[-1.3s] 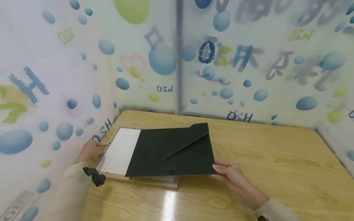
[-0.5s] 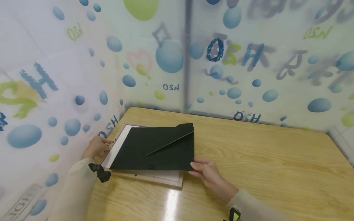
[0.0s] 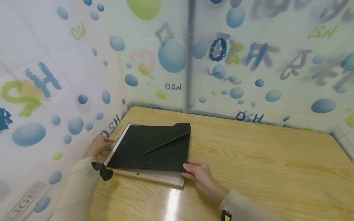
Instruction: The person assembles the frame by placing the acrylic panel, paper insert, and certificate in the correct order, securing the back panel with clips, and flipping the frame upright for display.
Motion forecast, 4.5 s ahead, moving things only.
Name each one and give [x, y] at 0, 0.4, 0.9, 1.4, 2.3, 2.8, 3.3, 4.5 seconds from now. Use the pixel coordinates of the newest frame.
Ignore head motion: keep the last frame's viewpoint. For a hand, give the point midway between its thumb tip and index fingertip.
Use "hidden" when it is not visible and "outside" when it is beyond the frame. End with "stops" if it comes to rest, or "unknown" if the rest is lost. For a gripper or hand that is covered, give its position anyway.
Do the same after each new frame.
right hand: [182, 164] [178, 166] [177, 170] [178, 171] [178, 168] [178, 168] [176, 172] [178, 172]

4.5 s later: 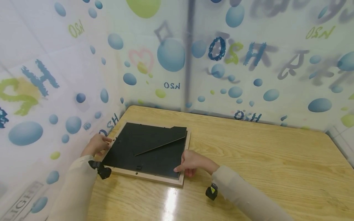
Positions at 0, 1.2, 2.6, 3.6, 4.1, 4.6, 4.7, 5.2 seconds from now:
black back panel with stand: [148, 149] [148, 149] [164, 150] [198, 155] [217, 159] [226, 161] stops
wooden picture frame: [148, 150] [148, 150] [164, 152] [198, 157] [217, 161] [226, 163] stops
left hand: [107, 145] [107, 145] [121, 149] [155, 153] [172, 155] [181, 154] [181, 153] [182, 146]
right hand: [177, 171] [178, 166] [199, 165] [238, 171] [258, 177] [267, 175] [267, 171] [264, 161]

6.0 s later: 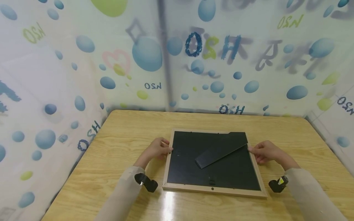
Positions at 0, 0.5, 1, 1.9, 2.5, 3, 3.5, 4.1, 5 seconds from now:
left hand: [167, 147] [168, 147] [168, 147] [170, 145] [196, 150] [208, 156] [207, 156] [205, 156] [202, 156]
right hand: [247, 153] [247, 153] [247, 153] [248, 153] [244, 145] [242, 145] [243, 141] [243, 132] [235, 129]

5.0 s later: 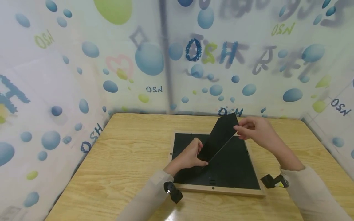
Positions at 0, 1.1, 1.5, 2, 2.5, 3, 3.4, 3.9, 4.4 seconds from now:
left hand: [202, 156] [203, 156] [203, 156] [202, 156] [197, 156] [184, 159] [173, 165] [166, 180] [164, 187]
right hand: [234, 128] [242, 129] [246, 131] [248, 134] [249, 140] [254, 155] [259, 170] [263, 185] [259, 192]

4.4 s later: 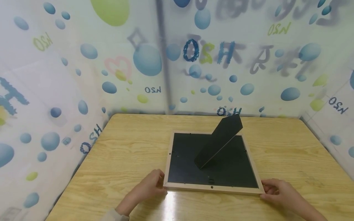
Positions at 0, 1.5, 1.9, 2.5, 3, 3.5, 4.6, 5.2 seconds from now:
black back panel with stand: [211, 158] [213, 154] [213, 151] [216, 145] [217, 139] [214, 120] [217, 114] [221, 112]
wooden picture frame: [211, 160] [213, 156] [213, 154] [217, 151] [219, 145] [217, 142] [216, 137] [216, 137]
left hand: [163, 186] [163, 180] [165, 173] [162, 158] [161, 147] [159, 142] [160, 132] [161, 129]
right hand: [258, 190] [262, 184] [269, 178] [275, 166] [279, 152] [275, 148] [274, 135] [274, 132]

